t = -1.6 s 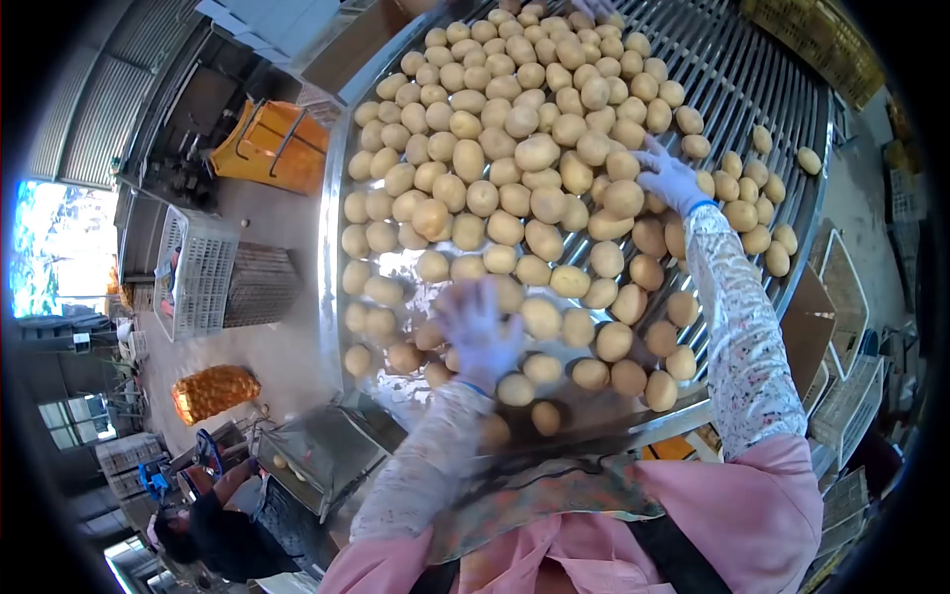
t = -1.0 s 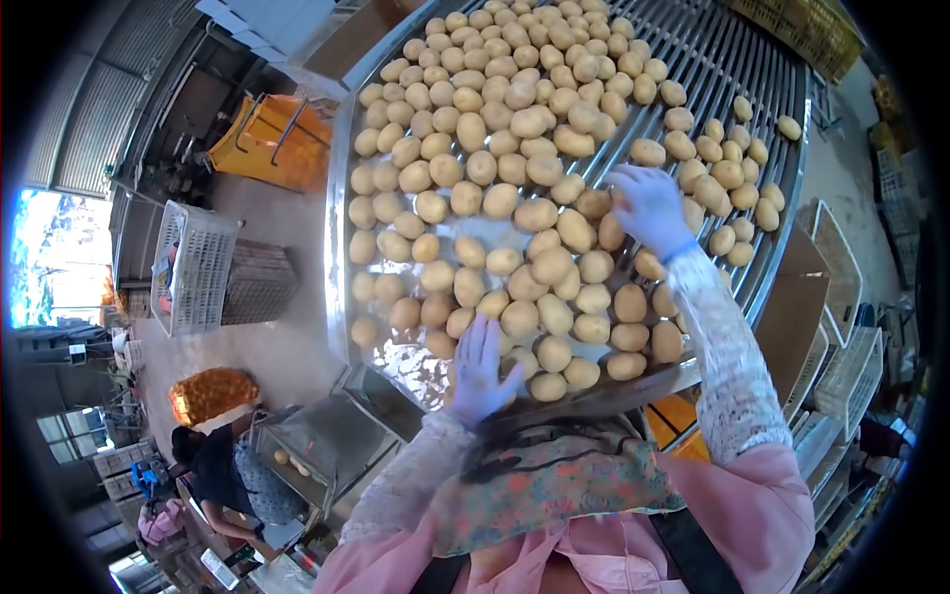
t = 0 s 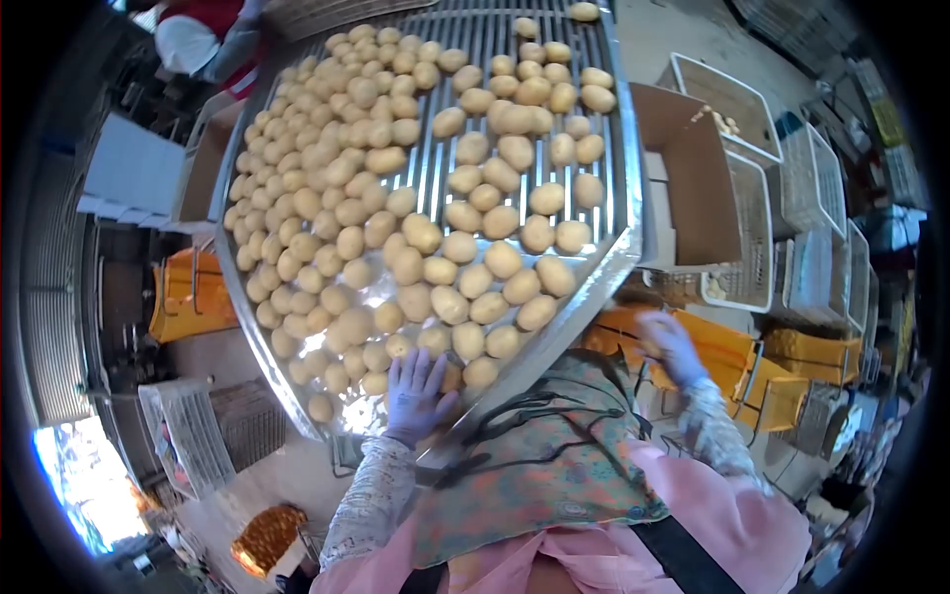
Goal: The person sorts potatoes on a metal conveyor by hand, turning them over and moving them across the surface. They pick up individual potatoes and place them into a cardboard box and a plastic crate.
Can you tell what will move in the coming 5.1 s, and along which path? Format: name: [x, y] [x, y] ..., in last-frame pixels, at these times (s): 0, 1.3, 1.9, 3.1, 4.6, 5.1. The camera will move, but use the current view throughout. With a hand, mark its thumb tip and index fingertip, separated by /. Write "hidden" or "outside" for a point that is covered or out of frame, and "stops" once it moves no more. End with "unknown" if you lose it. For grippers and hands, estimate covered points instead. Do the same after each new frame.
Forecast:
oval tan potato: hidden [532, 296] [532, 296] [615, 318] hidden hidden
oval yellow potato: hidden [495, 271] [475, 285] [587, 334] hidden hidden
left hand: [449, 389]/[436, 353] [393, 314]/[362, 302] [418, 396]/[394, 373] [539, 361]/[527, 326] [386, 330]/[349, 318] [410, 429]/[375, 410]
right hand: [648, 325]/[640, 320] [488, 182]/[482, 158] [454, 371]/[428, 341] [632, 304]/[590, 305] [462, 217]/[452, 180] [461, 402]/[428, 389]

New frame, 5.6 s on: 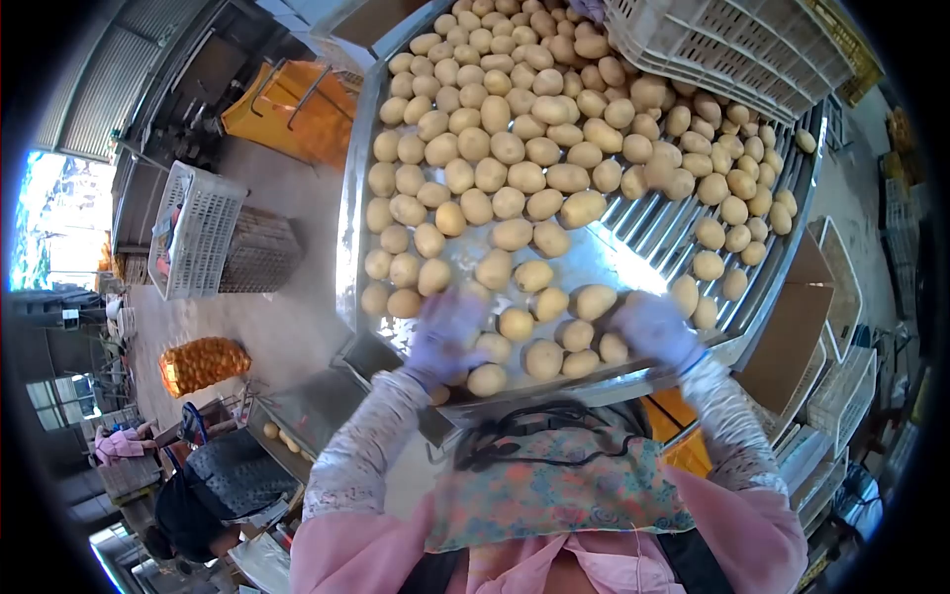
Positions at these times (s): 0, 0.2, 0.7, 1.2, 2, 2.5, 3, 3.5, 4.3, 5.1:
round pale potato: hidden hidden hidden hidden [661, 288] [712, 391] hidden hidden hidden hidden
oval tan potato: hidden hidden hidden hidden [503, 222] [691, 375] hidden hidden hidden hidden
oval pale potato: hidden hidden hidden hidden hidden hidden [633, 324] [765, 323] [790, 349] hidden
tan potato: hidden hidden hidden hidden hidden hidden hidden hidden [495, 348] [695, 447]
left hand: [481, 347]/[474, 302] [474, 269]/[448, 236] [503, 385]/[502, 344] [560, 331]/[544, 294] [551, 249]/[548, 228] [641, 378]/[652, 344] [536, 360]/[517, 319] [575, 304]/[574, 274] [540, 337]/[552, 314] [616, 331]/[630, 296]
right hand: [622, 331]/[615, 321] [674, 202]/[685, 173] [583, 322]/[585, 282] [556, 302]/[546, 292] [643, 293]/[648, 271] [723, 382]/[715, 359] [634, 326]/[634, 303] [758, 319]/[770, 301] [792, 347]/[800, 343] [701, 449]/[692, 428]

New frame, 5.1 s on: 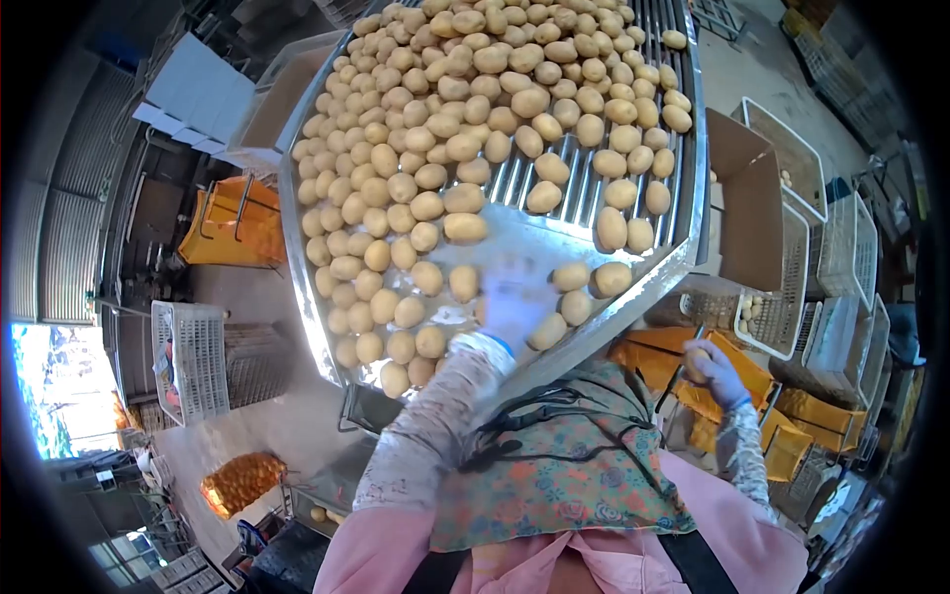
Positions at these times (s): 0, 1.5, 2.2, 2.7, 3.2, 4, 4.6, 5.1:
oval tan potato: [570, 276] [737, 225] hidden hidden hidden hidden hidden hidden
large yellow potato: [546, 331] [537, 330] [750, 224] hidden hidden hidden hidden hidden
long yellow potato: [465, 227] [465, 227] [465, 227] [465, 227] [474, 171] hidden hidden hidden
blemished brownish potato: hidden hidden hidden hidden hidden hidden [566, 92] [642, 243]
left hand: [553, 290]/[548, 253] [537, 327]/[529, 293] [497, 386]/[501, 349] [551, 357]/[541, 315] [482, 183]/[473, 145] [494, 209]/[473, 177] [541, 311]/[518, 274] [495, 138]/[505, 121]
right hand: [699, 362]/[684, 348] [724, 234]/[740, 215] [747, 234]/[775, 223] [709, 286]/[708, 278] [602, 164]/[614, 139] [521, 160]/[512, 146] [571, 113]/[553, 78] [666, 244]/[634, 237]

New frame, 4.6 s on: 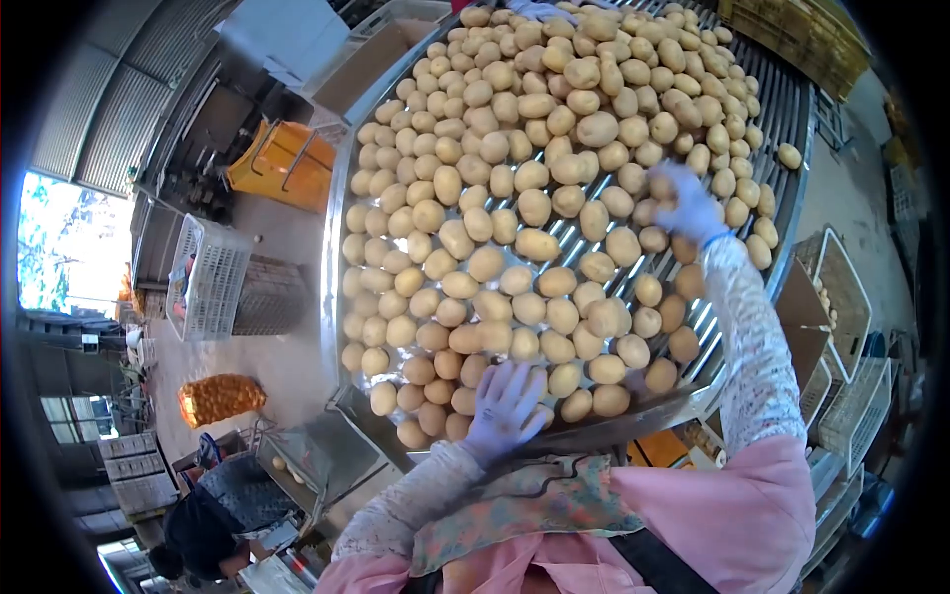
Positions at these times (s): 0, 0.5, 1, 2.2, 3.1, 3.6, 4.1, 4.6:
blemished brownish potato: [662, 187] [663, 380] [669, 446] hidden hidden hidden hidden hidden
oblong yellow potato: hidden [648, 412] [643, 468] hidden hidden hidden hidden hidden
oval tan potato: hidden [565, 161] [645, 432] hidden hidden hidden hidden hidden
oblong tan potato: hidden hidden hidden hidden hidden [511, 378] [744, 388] hidden
oblong yellow potato: hidden hidden hidden hidden hidden hidden [511, 426] [606, 413]
left hand: [541, 407]/[534, 368] [570, 202]/[587, 185] [638, 459]/[653, 427] [468, 424]/[462, 400] [464, 442]/[457, 417] [485, 435]/[487, 420] [487, 398]/[486, 374] [548, 471]/[558, 436]
right hand: [657, 211]/[655, 167] [684, 393]/[660, 368] [620, 459]/[645, 427] [667, 378]/[671, 355] [497, 420]/[494, 383] [515, 396]/[506, 361] [725, 390]/[759, 373] [601, 415]/[600, 395]

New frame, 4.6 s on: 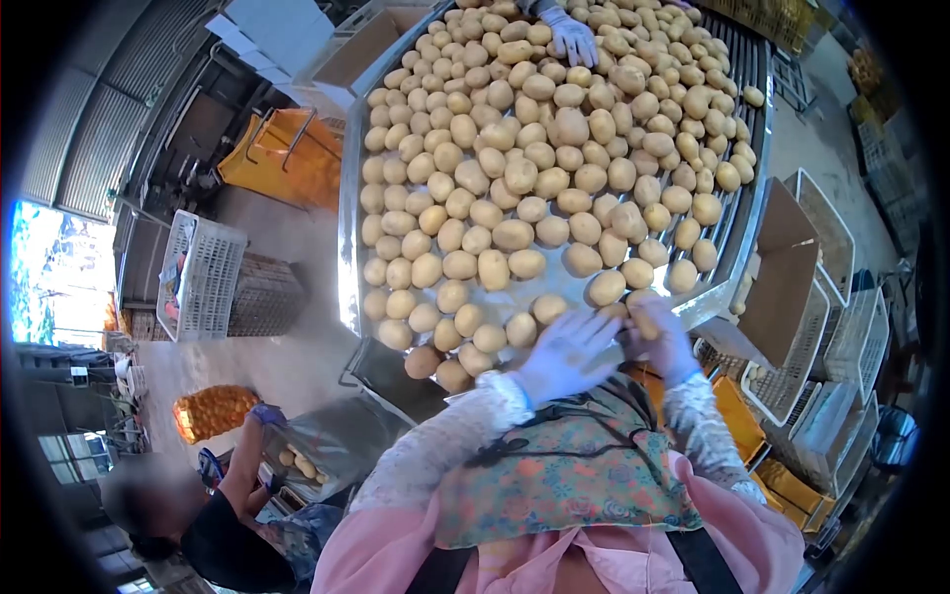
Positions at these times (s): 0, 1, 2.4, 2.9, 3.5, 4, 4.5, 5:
left hand: [610, 366]/[614, 321] [464, 320]/[429, 294] [471, 335]/[439, 310] [499, 306]/[456, 287] [449, 317]/[422, 290] [505, 315]/[480, 281] [495, 376]/[481, 339] [550, 340]/[528, 306]
right hand: [641, 315]/[635, 300] [540, 341]/[509, 324] [499, 368]/[474, 336] [593, 246]/[600, 206] [482, 360]/[463, 339] [647, 238]/[655, 201] [565, 314]/[559, 269] [573, 324]/[559, 282]

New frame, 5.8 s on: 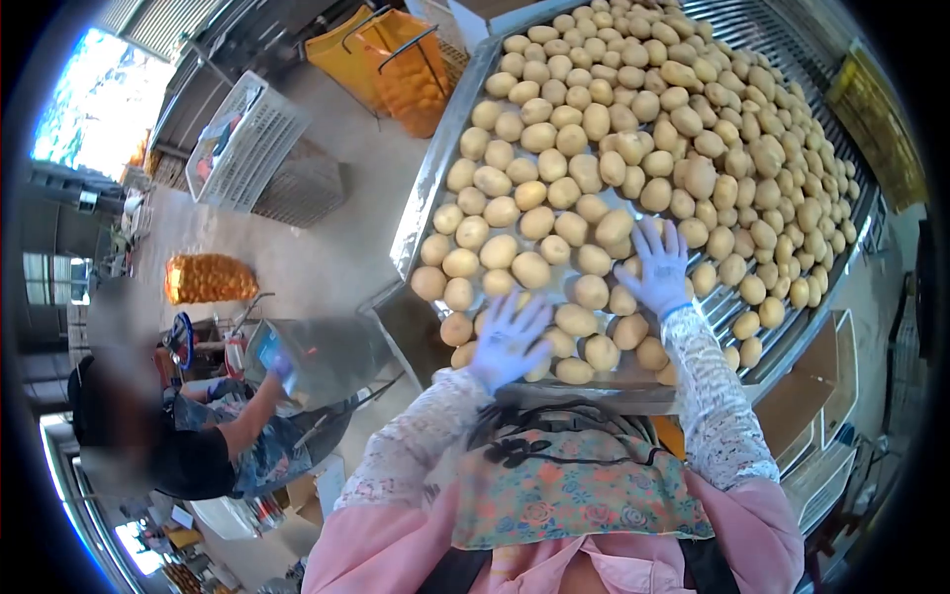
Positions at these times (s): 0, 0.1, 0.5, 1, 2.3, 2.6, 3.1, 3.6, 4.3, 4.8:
yellow potato: hidden hidden hidden hidden hidden [619, 341] [757, 414] hidden hidden hidden
round yellow potato: hidden hidden hidden hidden hidden hidden hidden hidden [601, 369] [791, 406]
left hand: [548, 348]/[544, 305] [518, 352]/[516, 313] [506, 287]/[488, 251] [500, 365]/[509, 327] [538, 368]/[540, 336] [562, 307]/[569, 273] [586, 398]/[608, 360] [547, 337]/[557, 301] [599, 291]/[600, 269] [567, 354]/[580, 316]
right hand: [624, 266]/[641, 222] [628, 298]/[641, 257] [532, 365]/[522, 336] [642, 360]/[657, 318] [623, 379]/[632, 339] [618, 354]/[625, 323] [762, 410]/[771, 398] [682, 368]/[694, 338] [596, 402]/[593, 381] [810, 410]/[803, 383]

